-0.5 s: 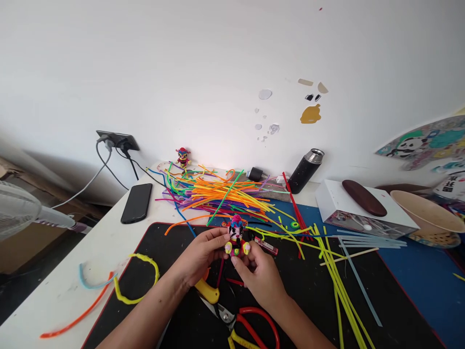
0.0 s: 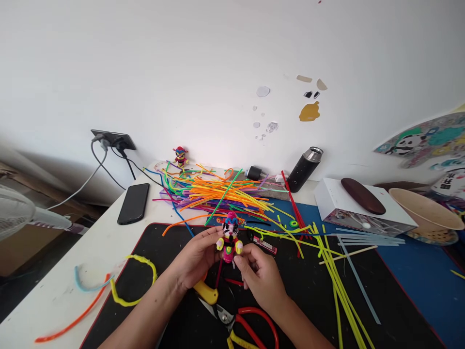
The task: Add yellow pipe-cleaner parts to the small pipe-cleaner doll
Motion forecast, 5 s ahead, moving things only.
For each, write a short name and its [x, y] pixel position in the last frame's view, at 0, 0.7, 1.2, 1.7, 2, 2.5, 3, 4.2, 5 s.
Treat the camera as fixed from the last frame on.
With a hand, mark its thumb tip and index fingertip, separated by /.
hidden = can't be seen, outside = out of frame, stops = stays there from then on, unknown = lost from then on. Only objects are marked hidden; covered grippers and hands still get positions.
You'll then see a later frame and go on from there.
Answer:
small pink pipe-cleaner doll with yellow hands: [230, 238] [237, 249] [242, 254] [242, 257] [243, 258] [241, 260] [242, 261] [242, 261] [248, 260]
left hand: [227, 233]/[227, 233] [236, 241]/[233, 241] [233, 238]/[232, 236] [237, 236]/[232, 242] [239, 237]/[232, 245] [238, 238]/[233, 246] [237, 239]/[233, 247] [236, 235]/[234, 243] [231, 233]/[231, 234]
right hand: [235, 255]/[236, 262] [244, 242]/[239, 244] [244, 242]/[242, 248] [242, 246]/[242, 251] [243, 247]/[241, 253] [241, 248]/[241, 252] [242, 250]/[240, 253] [242, 249]/[241, 253] [249, 247]/[246, 251]

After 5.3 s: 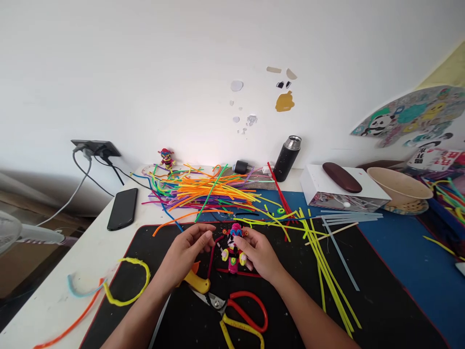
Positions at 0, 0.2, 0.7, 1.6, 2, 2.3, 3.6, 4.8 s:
left hand: [214, 231]/[216, 232] [215, 233]/[216, 233] [222, 234]/[223, 236] [226, 235]/[222, 246] [225, 235]/[222, 246] [225, 234]/[223, 245] [229, 237]/[227, 240] [241, 255]/[237, 238]

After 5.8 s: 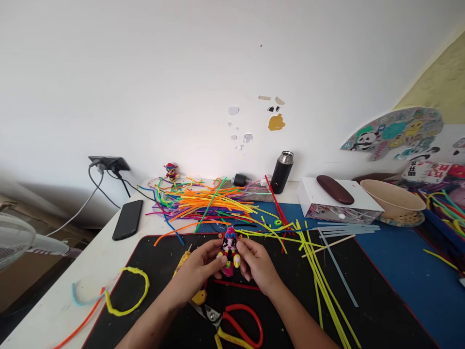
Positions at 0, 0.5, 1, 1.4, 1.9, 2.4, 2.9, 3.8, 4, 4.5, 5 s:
small pink pipe-cleaner doll with yellow hands: [229, 252] [216, 235] [213, 230] [225, 236] [225, 239] [224, 239] [227, 240] [230, 242] stops
left hand: [231, 255]/[232, 245] [215, 239]/[214, 232] [214, 233]/[212, 227] [228, 239]/[225, 233] [227, 241]/[226, 237] [223, 240]/[219, 244] [226, 241]/[222, 245] [229, 244]/[227, 245] [229, 243]/[229, 244] [227, 247]/[221, 248] [224, 246]/[221, 249]
right hand: [236, 241]/[232, 251] [241, 237]/[242, 254] [240, 236]/[239, 252] [238, 237]/[237, 244] [235, 239]/[235, 247] [233, 238]/[234, 246] [233, 241]/[236, 246] [237, 243]/[239, 249] stops

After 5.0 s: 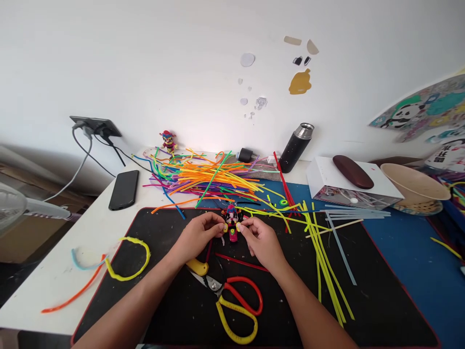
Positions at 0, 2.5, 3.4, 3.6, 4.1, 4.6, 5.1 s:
yellow pipe cleaner: hidden [278, 210] [275, 196] [274, 204] [265, 234] [265, 234] [227, 214]
right hand: [239, 224]/[241, 230] [277, 210]/[277, 208] [276, 205]/[279, 216] [272, 213]/[274, 224] [250, 249]/[252, 254] [248, 250]/[248, 255] [256, 249]/[261, 255]

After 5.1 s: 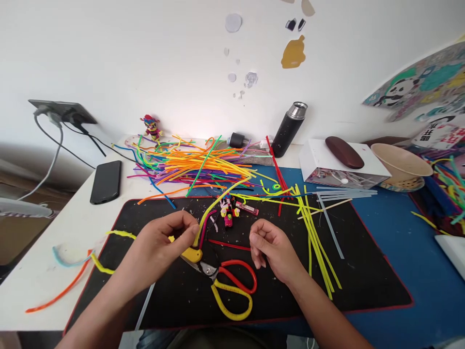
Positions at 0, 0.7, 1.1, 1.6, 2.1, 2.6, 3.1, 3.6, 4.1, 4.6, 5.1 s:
yellow pipe cleaner: [217, 201] [234, 209] [229, 214] [238, 253] [236, 288] [245, 266] [245, 265] [236, 267] [224, 259] [216, 272] [213, 263]
left hand: [201, 227]/[193, 239] [207, 233]/[199, 247] [206, 236]/[198, 252] [216, 272]/[211, 280] [221, 262]/[221, 273] [221, 297]/[225, 287] [218, 277]/[222, 281] [222, 265]/[221, 272] [207, 247]/[209, 253] [201, 246]/[205, 253] [205, 249]/[207, 255]
right hand: [248, 233]/[254, 238] [251, 227]/[255, 244] [257, 221]/[263, 238] [237, 260]/[237, 241] [221, 274]/[227, 271] [238, 246]/[236, 253] [237, 245]/[235, 252] [231, 255]/[229, 258] [226, 256]/[224, 265] [211, 277]/[214, 287] [206, 259]/[212, 271]

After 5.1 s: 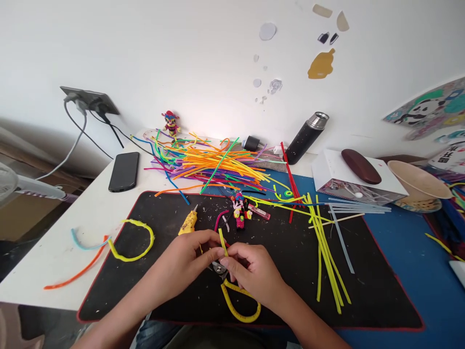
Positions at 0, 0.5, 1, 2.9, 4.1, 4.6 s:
yellow pipe cleaner: [228, 262] [209, 263] [203, 246] [118, 253] [192, 266] [202, 267]
yellow hot glue gun: [189, 224] [189, 224] [189, 224] [240, 211] [253, 230] [260, 229]
left hand: [222, 248]/[222, 253] [185, 229]/[184, 239] [178, 211]/[178, 215] [124, 211]/[126, 219] [214, 220]/[215, 228] [223, 227]/[222, 237]
right hand: [221, 258]/[225, 270] [220, 249]/[220, 257] [217, 260]/[215, 266] [247, 221]/[243, 218] [264, 231]/[248, 246] [262, 231]/[246, 246]

